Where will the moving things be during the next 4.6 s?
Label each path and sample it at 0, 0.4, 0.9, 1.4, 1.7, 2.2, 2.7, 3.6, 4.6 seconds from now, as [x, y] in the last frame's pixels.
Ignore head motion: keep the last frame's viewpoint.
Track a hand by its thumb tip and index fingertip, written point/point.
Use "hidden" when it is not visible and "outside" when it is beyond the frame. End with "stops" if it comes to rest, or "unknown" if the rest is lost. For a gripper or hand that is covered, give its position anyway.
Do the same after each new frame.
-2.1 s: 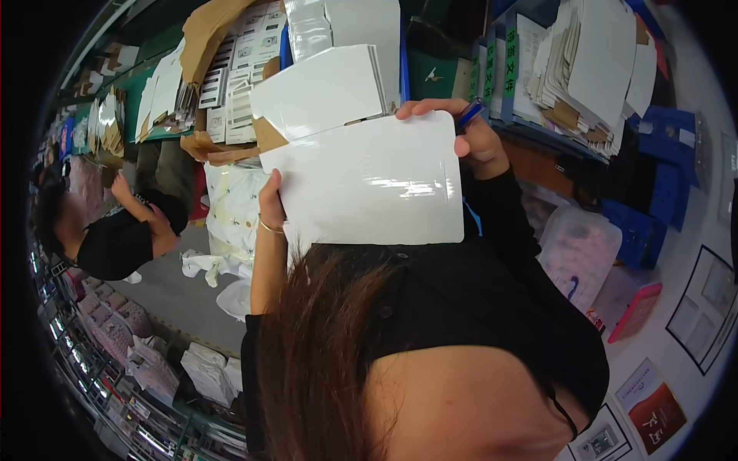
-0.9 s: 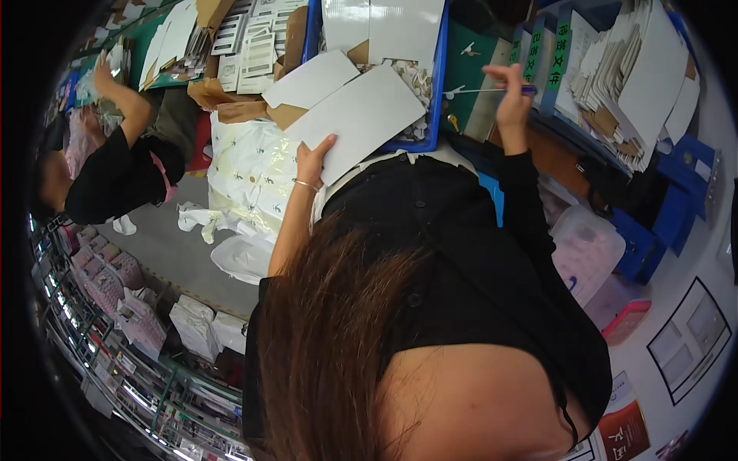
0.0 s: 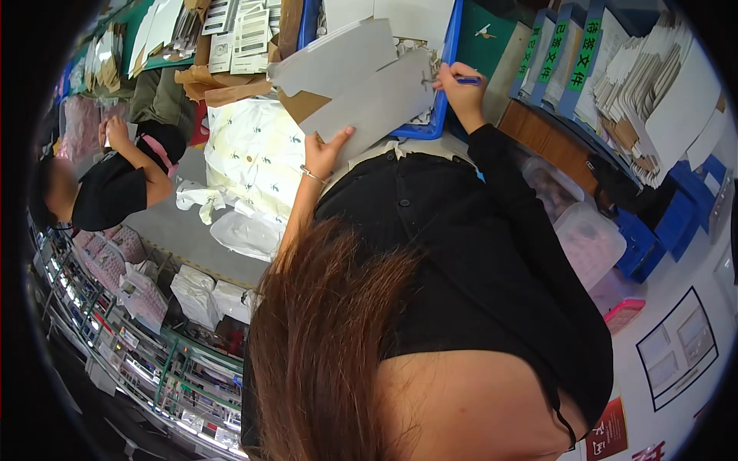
stack of white cardboard box blanks: [355, 92] [349, 96] [344, 95] [324, 74] [353, 77] [322, 76] [124, 51] [161, 14] [161, 14]
stack of white cardboard box blanks: hidden hidden hidden hidden hidden hidden hidden outside [399, 22]
blue-handled screwdriver: [466, 80] [482, 103] [457, 103] [613, 133] [570, 117] [504, 100] [452, 93] [465, 118] [474, 37]
left hand: [351, 131]/[337, 125] [338, 122]/[330, 121] [341, 120]/[332, 121] [315, 126]/[309, 118] [325, 141]/[319, 118] [305, 143]/[294, 122] [133, 59]/[137, 64] outside [347, 31]/[330, 9]
right hand: [447, 72]/[451, 88] [457, 80]/[460, 98] [432, 83]/[435, 98] [597, 93]/[584, 88] [439, 64]/[438, 56] [432, 58]/[435, 59] [444, 103]/[440, 100] [461, 120]/[462, 120] [461, 49]/[467, 32]

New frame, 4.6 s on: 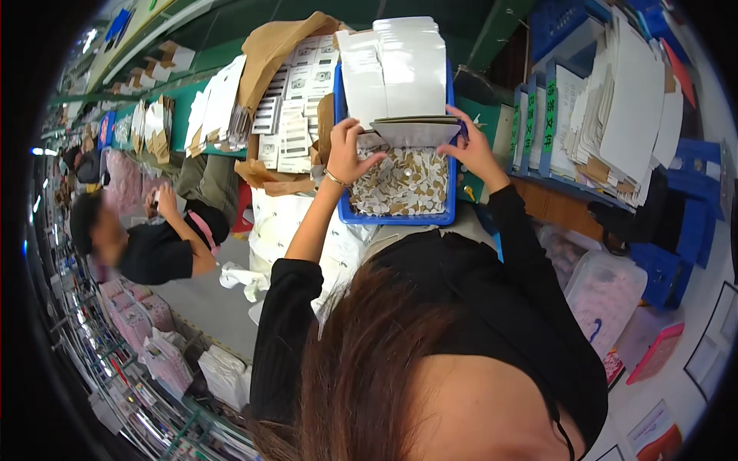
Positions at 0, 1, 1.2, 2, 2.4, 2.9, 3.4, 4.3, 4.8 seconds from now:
stack of white cardboard box blanks: [406, 130] [380, 136] [372, 146] [392, 208] [401, 211] [414, 208] [417, 207] [423, 210] [371, 182]
blue-handled screwdriver: [464, 131] [488, 147] [491, 152] [507, 182] [525, 183] [537, 194] [538, 201] [541, 201] [524, 150]
left hand: [368, 141]/[353, 124] [362, 191]/[346, 170] [339, 201]/[322, 181] [310, 221]/[323, 195] [286, 230]/[328, 212] [339, 253]/[338, 218] [356, 253]/[357, 217] [351, 221]/[354, 210] [353, 206]/[346, 212]
right hand: [456, 144]/[458, 128] [460, 147]/[465, 124] [489, 169]/[478, 137] [524, 248]/[440, 178] [530, 247]/[467, 186] [540, 259]/[479, 186] [542, 260]/[476, 188] [530, 248]/[481, 190] [497, 133]/[483, 132]

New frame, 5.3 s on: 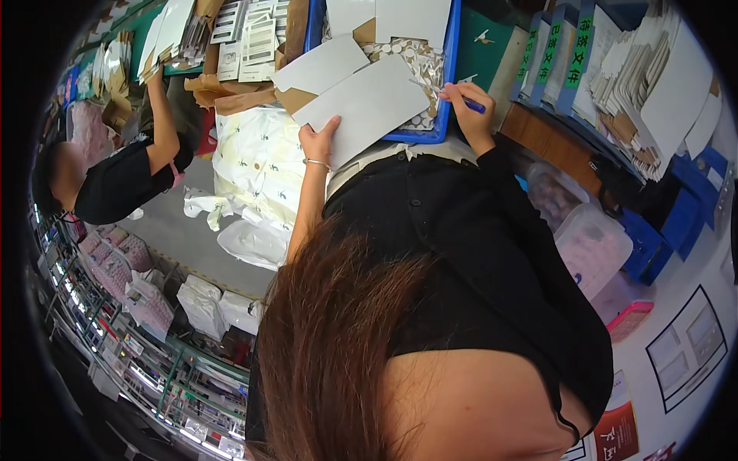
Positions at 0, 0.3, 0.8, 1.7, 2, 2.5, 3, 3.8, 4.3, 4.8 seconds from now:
stack of white cardboard box blanks: [349, 99] [348, 99] [351, 91] [351, 91] [355, 86] [354, 77] [144, 72] [170, 21] stops
blue-handled screwdriver: [473, 105] [465, 102] [477, 108] [488, 94] [517, 63] [476, 80] [449, 93] [464, 108] [473, 116] [473, 114]
left hand: [337, 116]/[323, 131] [336, 120]/[325, 131] [337, 114]/[325, 121] [338, 115]/[328, 118] [320, 129]/[313, 131] [325, 121]/[321, 117] [150, 103]/[151, 100] outside [365, 5]/outside [363, 3]/outside
right hand: [452, 88]/[449, 92] [442, 86]/[440, 92] [454, 87]/[450, 95] [463, 72]/[457, 87] [494, 56]/[481, 57] [444, 63]/[431, 61] [445, 98]/[447, 94] [459, 112]/[461, 110] [469, 119]/[471, 115] [470, 118]/[472, 114]

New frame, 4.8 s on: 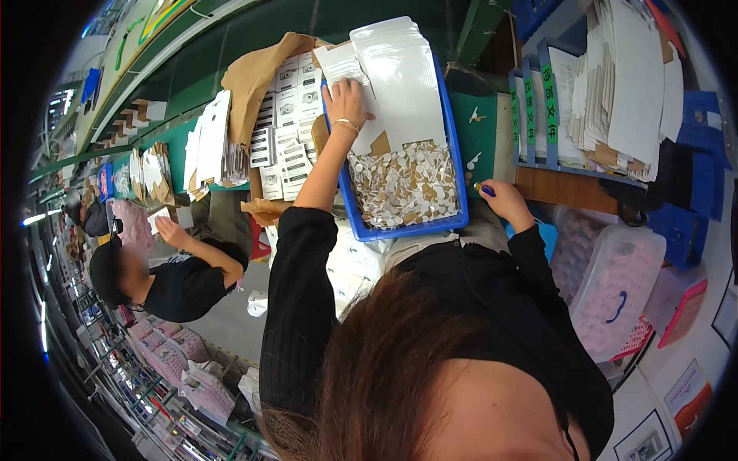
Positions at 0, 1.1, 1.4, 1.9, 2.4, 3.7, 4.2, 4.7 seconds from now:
stack of white cardboard box blanks: [390, 104] [399, 137] [401, 128] [376, 152] [409, 237] [432, 237] [390, 194] [384, 197]
blue-handled screwdriver: [487, 190] [457, 131] [455, 126] [475, 168] [508, 223] [535, 210] [524, 148] [492, 180]
left hand: [371, 114]/[355, 83] [339, 144]/[354, 135] [323, 136]/[351, 125] [366, 205]/[356, 186] [365, 254]/[371, 227] [384, 269]/[373, 231] [380, 239]/[360, 220] [385, 224]/[366, 218]
right hand: [485, 195]/[486, 190] [438, 136]/[441, 122] [440, 128]/[445, 125] [450, 171]/[449, 174] [518, 261]/[429, 207] [536, 236]/[493, 205] [499, 151]/[482, 143] [478, 165]/[477, 178]

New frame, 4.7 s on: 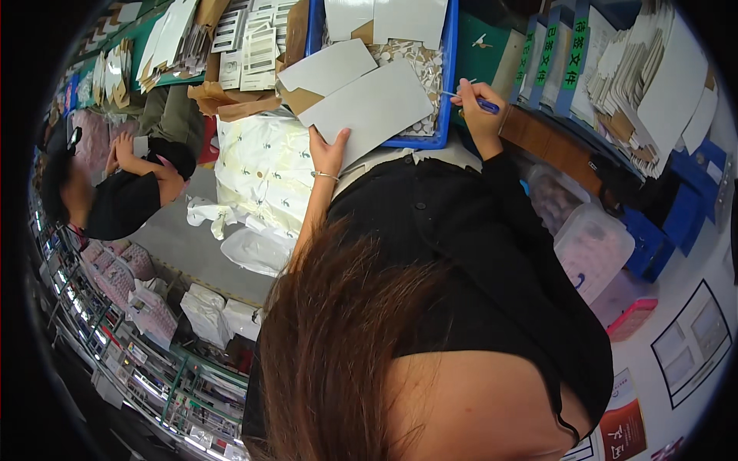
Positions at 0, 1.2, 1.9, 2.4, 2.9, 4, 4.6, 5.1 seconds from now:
stack of white cardboard box blanks: [354, 100] [355, 97] [356, 97] [356, 95] [357, 97] [356, 86] [362, 85] [198, 75]
blue-handled screwdriver: [487, 106] [461, 109] [455, 112] [470, 90] [452, 112] [526, 87] [519, 86] [505, 63]
left hand: [348, 130]/[328, 121] [348, 128]/[329, 121] [349, 126]/[329, 117] [349, 127]/[329, 117] [349, 127]/[329, 120] [324, 150]/[301, 132] [326, 156]/[305, 132] [192, 139]/[179, 135]
right hand: [474, 85]/[469, 99] [438, 95]/[448, 109] [437, 97]/[443, 107] [442, 86]/[450, 98] [436, 97]/[443, 110] [484, 83]/[467, 82] [491, 102]/[458, 84] [467, 49]/[447, 48]

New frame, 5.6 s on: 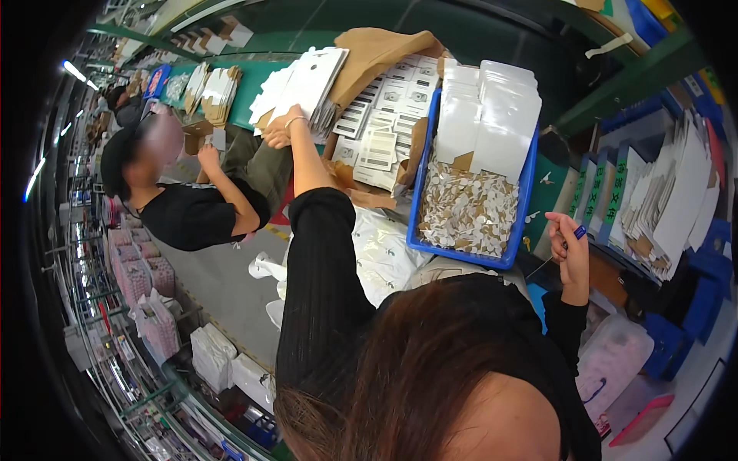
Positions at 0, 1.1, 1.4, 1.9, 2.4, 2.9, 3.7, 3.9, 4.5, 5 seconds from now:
stack of white cardboard box blanks: [487, 124] [486, 133] [496, 161] [505, 154] [473, 149] [477, 239] [504, 252] [504, 249] [502, 259] [489, 245]
blue-handled screwdriver: hidden [570, 221] [540, 182] [554, 172] [584, 208] [589, 249] [602, 261] [601, 255] [598, 261] [584, 236]
left hand: [293, 105]/[270, 131] [458, 143]/[454, 116] [459, 160]/[451, 137] [418, 134]/[435, 121] [440, 199]/[429, 186] [418, 257]/[420, 241] [436, 245]/[431, 205] [434, 236]/[428, 195] [420, 283]/[426, 243] [421, 275]/[425, 237]

